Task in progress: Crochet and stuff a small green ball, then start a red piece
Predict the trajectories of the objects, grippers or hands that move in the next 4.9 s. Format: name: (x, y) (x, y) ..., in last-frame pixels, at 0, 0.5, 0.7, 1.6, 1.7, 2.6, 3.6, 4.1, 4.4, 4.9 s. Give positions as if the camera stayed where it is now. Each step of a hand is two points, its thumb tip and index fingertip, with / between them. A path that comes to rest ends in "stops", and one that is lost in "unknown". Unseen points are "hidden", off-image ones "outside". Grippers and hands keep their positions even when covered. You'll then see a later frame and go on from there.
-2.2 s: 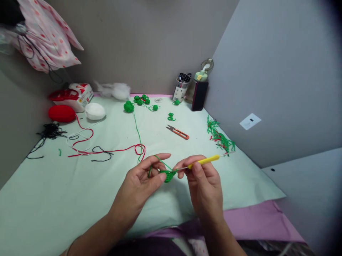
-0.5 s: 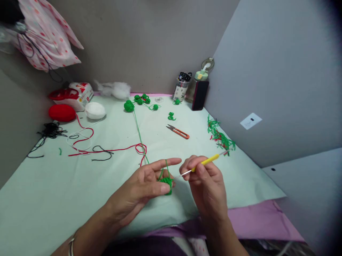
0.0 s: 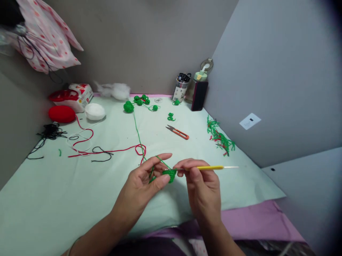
yellow-handled crochet hook: (208, 168) (215, 182) (187, 216) (218, 176) (209, 171) (185, 214) (206, 171) (205, 163) (203, 215) (207, 175)
green crochet piece: (170, 175) (164, 171) (165, 172) (163, 172) (168, 176) (170, 175) (172, 176) (167, 175) (165, 172) (170, 178)
left hand: (172, 172)/(171, 156) (169, 171)/(167, 154) (173, 174)/(164, 149) (166, 166)/(171, 155) (170, 171)/(172, 156) (173, 174)/(169, 154) (174, 174)/(174, 157) (171, 174)/(169, 157) (171, 174)/(166, 152) (174, 175)/(172, 153)
right hand: (191, 166)/(183, 168) (189, 176)/(179, 173) (173, 185)/(162, 179) (193, 170)/(186, 169) (191, 169)/(183, 170) (174, 185)/(164, 180) (184, 167)/(178, 167) (192, 165)/(182, 169) (177, 185)/(166, 182) (187, 172)/(179, 172)

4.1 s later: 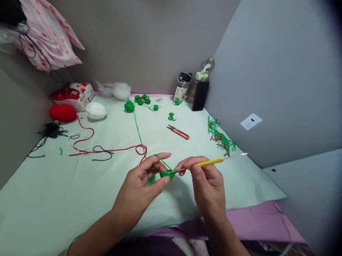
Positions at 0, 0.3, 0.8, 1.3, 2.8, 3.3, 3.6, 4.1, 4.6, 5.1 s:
yellow-handled crochet hook: (206, 163) (204, 215) (208, 175) (201, 159) (206, 184) (202, 171) (201, 161) (209, 165) (187, 216) (211, 171)
green crochet piece: (168, 175) (166, 171) (170, 177) (168, 183) (171, 177) (173, 179) (170, 178) stops
left hand: (172, 174)/(170, 156) (171, 174)/(167, 152) (174, 174)/(173, 153) (174, 183)/(179, 159) (174, 172)/(170, 152) (175, 175)/(174, 157) (172, 177)/(171, 156) (170, 178)/(172, 157) (173, 175)/(168, 150) (176, 177)/(171, 150)
right hand: (193, 165)/(183, 168) (178, 185)/(167, 182) (188, 172)/(180, 172) (195, 161)/(188, 170) (179, 175)/(170, 170) (185, 169)/(178, 170) (191, 161)/(182, 166) (194, 167)/(183, 170) (175, 183)/(163, 183) (191, 170)/(182, 171)

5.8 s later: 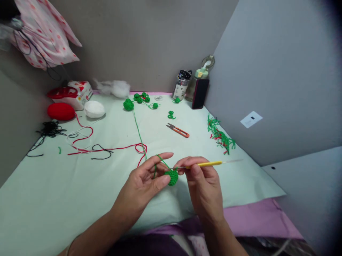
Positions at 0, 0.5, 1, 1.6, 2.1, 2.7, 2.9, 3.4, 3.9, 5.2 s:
yellow-handled crochet hook: (207, 164) (216, 179) (212, 172) (208, 172) (205, 160) (186, 214) (216, 171) (214, 183) (202, 161) (208, 208)
green crochet piece: (172, 177) (165, 173) (171, 177) (171, 178) (169, 175) (171, 174) (168, 176) (166, 173) (169, 175) (169, 175)
left hand: (172, 173)/(173, 156) (168, 175)/(167, 155) (173, 174)/(172, 152) (175, 173)/(174, 156) (172, 175)/(172, 157) (173, 173)/(171, 153) (170, 172)/(171, 155) (169, 167)/(174, 157) (175, 177)/(173, 155) (174, 177)/(168, 148)
right hand: (192, 165)/(184, 166) (190, 175)/(179, 172) (191, 170)/(182, 171) (188, 171)/(179, 171) (193, 162)/(183, 165) (176, 183)/(166, 177) (197, 169)/(188, 171) (189, 174)/(181, 168) (189, 162)/(182, 165) (183, 185)/(176, 179)

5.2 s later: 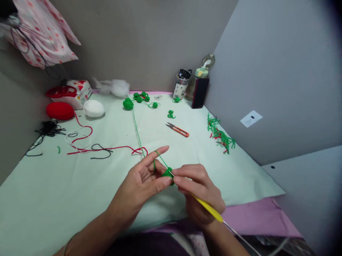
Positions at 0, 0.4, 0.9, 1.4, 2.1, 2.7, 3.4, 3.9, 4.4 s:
yellow-handled crochet hook: (207, 207) (207, 204) (207, 165) (206, 173) (215, 172) (220, 175) (205, 169) (205, 159) (207, 209)
left hand: (173, 176)/(168, 147) (168, 172)/(172, 153) (172, 176)/(172, 150) (176, 180)/(177, 158) (168, 176)/(170, 154) (166, 169)/(168, 150) (169, 169)/(171, 152) (170, 174)/(169, 155) (165, 171)/(168, 158)
right hand: (182, 184)/(175, 179) (183, 185)/(173, 179) (192, 166)/(184, 168) (187, 171)/(178, 170) (195, 173)/(183, 172) (199, 172)/(188, 171) (188, 168)/(180, 168) (194, 160)/(185, 165) (178, 188)/(168, 184)

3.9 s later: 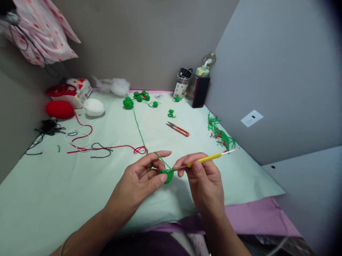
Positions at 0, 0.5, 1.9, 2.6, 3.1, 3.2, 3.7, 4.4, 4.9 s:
yellow-handled crochet hook: (206, 159) (207, 208) (208, 165) (209, 162) (204, 219) (201, 224) (217, 190) (209, 167) (200, 166)
green crochet piece: (168, 176) (164, 171) (171, 180) (167, 175) (165, 174) (167, 172) (166, 172) (168, 177) (168, 183)
left hand: (170, 174)/(169, 155) (165, 170)/(169, 158) (176, 180)/(178, 157) (172, 175)/(172, 155) (164, 176)/(170, 154) (168, 175)/(166, 148) (165, 173)/(168, 160) (170, 174)/(172, 154) (171, 181)/(173, 158)
right hand: (195, 160)/(185, 164) (178, 187)/(168, 183) (194, 166)/(186, 169) (196, 163)/(185, 167) (177, 188)/(167, 183) (177, 187)/(168, 184) (189, 181)/(180, 179) (191, 167)/(183, 169) (183, 171)/(177, 171)

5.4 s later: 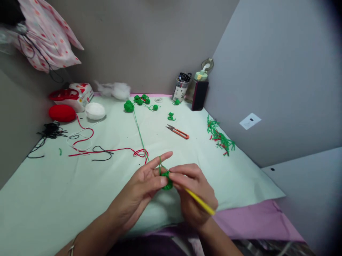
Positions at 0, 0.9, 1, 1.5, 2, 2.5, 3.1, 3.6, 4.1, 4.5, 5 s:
yellow-handled crochet hook: (199, 201) (206, 164) (208, 165) (198, 220) (227, 197) (196, 172) (163, 137) (135, 123) (124, 123) (108, 123) (128, 127)
green crochet piece: (167, 181) (168, 180) (167, 179) (164, 175) (153, 190) (142, 181) (138, 160) (128, 137) (118, 140) (97, 137) (112, 144)
left hand: (170, 176)/(171, 153) (171, 181)/(171, 158) (170, 181)/(171, 158) (168, 176)/(168, 154) (158, 184)/(164, 159) (141, 177)/(144, 137) (143, 161)/(143, 132) (129, 129)/(134, 127) (120, 133)/(124, 128) (108, 132)/(106, 128) (120, 129)/(126, 133)
right hand: (175, 183)/(169, 177) (191, 166)/(182, 169) (191, 169)/(183, 171) (175, 186)/(166, 183) (194, 186)/(184, 186) (167, 169)/(158, 170) (143, 139)/(144, 144) (133, 128)/(131, 128) (121, 148)/(125, 135) (188, 105)/(187, 112) (134, 136)/(135, 123)

